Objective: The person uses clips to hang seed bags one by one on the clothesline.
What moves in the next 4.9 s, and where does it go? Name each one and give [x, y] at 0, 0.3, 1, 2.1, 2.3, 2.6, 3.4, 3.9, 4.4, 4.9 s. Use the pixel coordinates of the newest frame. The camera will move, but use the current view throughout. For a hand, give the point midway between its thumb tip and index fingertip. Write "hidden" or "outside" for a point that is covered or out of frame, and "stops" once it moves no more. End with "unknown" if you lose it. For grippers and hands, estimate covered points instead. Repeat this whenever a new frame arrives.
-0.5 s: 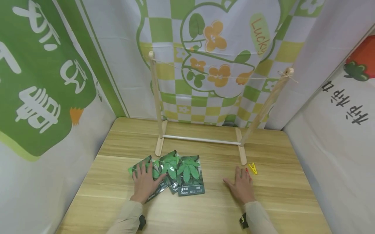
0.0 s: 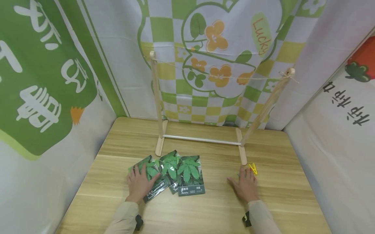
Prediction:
green seed bag: [151, 177] [151, 177] [150, 178] [151, 177] [151, 177] [149, 176] [147, 174] [146, 176] [147, 176] [142, 176]
left hand: [148, 167] [145, 168] [137, 169] [138, 168] [139, 168] [137, 168] [138, 166] [132, 168] [131, 169] [126, 168]
right hand: [229, 170] [228, 170] [241, 165] [253, 168] [252, 167] [248, 166] [245, 164] stops

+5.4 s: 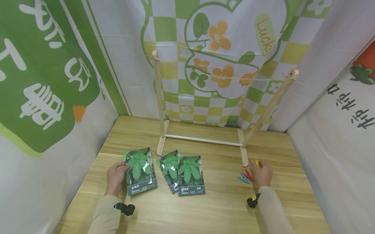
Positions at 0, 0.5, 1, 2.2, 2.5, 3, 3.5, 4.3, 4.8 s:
green seed bag: [140, 171] [140, 166] [140, 161] [139, 144] [140, 137] [144, 128] [148, 122] [157, 109] [165, 104]
yellow clip: [257, 163] [257, 158] [255, 151] [252, 136] [252, 131] [249, 121] [242, 111] [230, 91] [220, 77]
left hand: [124, 163] [124, 158] [124, 153] [122, 137] [123, 129] [127, 122] [131, 114] [140, 100] [148, 96]
right hand: [248, 160] [248, 154] [247, 147] [245, 133] [246, 127] [242, 118] [237, 108] [225, 90] [217, 75]

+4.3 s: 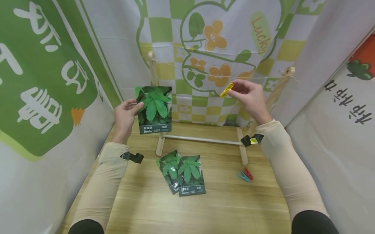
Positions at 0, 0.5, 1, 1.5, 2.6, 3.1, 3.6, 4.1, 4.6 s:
green seed bag: [155, 110] [162, 105] [170, 102] [177, 100] [179, 98] [180, 95] stops
yellow clip: [227, 90] [217, 76] [199, 65] [185, 67] [182, 74] stops
left hand: [138, 102] [146, 97] [154, 94] [161, 92] [161, 92] [158, 89] [156, 90] [155, 94] [154, 99]
right hand: [222, 89] [213, 74] [195, 62] [181, 63] [180, 70] [184, 71] [189, 78] [196, 84] [201, 91]

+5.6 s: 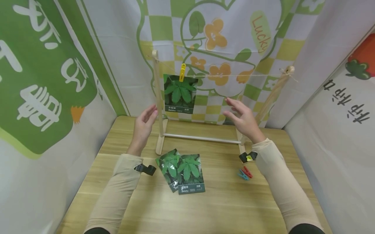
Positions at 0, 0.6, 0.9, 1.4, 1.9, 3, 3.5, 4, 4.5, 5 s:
green seed bag: [191, 174] [191, 174] [191, 174] [191, 174] [191, 174] [191, 174] [191, 174] [191, 174] [189, 175] [182, 185]
left hand: [152, 109] [151, 114] [150, 119] [152, 126] [154, 134] [158, 146] [158, 152] [160, 160] stops
right hand: [219, 106] [225, 115] [229, 121] [232, 131] [236, 139] [244, 158] [245, 167] [242, 168] [237, 167] [238, 168]

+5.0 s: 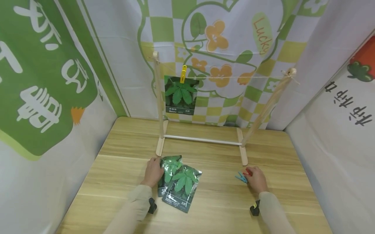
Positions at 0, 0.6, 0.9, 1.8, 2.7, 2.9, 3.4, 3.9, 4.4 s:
green seed bag: [169, 172] [171, 171] [171, 171] [169, 173] [164, 171] [163, 170] [164, 167] [165, 162] [166, 158]
green seed bag: [183, 187] [183, 188] [183, 188] [183, 189] [192, 192] stops
red clip: [247, 172] [246, 172] [246, 172] [248, 170] [248, 167] [249, 165] [249, 163] [249, 159] [249, 154]
left hand: [158, 162] [162, 163] [161, 163] [158, 161] [152, 157] [150, 156] [149, 153] [150, 149] [150, 146]
right hand: [239, 170] [238, 169] [238, 170] [237, 168] [236, 165] [237, 163] [238, 161] [238, 156] [238, 152]

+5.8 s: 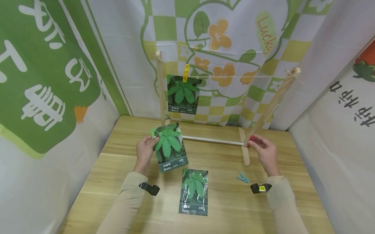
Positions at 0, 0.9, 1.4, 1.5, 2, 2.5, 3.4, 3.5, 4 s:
green seed bag: [171, 147] [174, 140] [177, 134] [178, 133] [180, 125] [185, 119] [196, 115] [196, 114] [202, 112]
red clip: [252, 140] [252, 125] [254, 115] [255, 113] [256, 101] [253, 92] [244, 78] [243, 77] [238, 70]
left hand: [154, 137] [157, 130] [160, 123] [160, 122] [162, 115] [167, 109] [179, 104] [179, 103] [185, 100]
right hand: [244, 138] [245, 123] [247, 113] [247, 111] [249, 101] [246, 92] [239, 77] [238, 75] [233, 68]

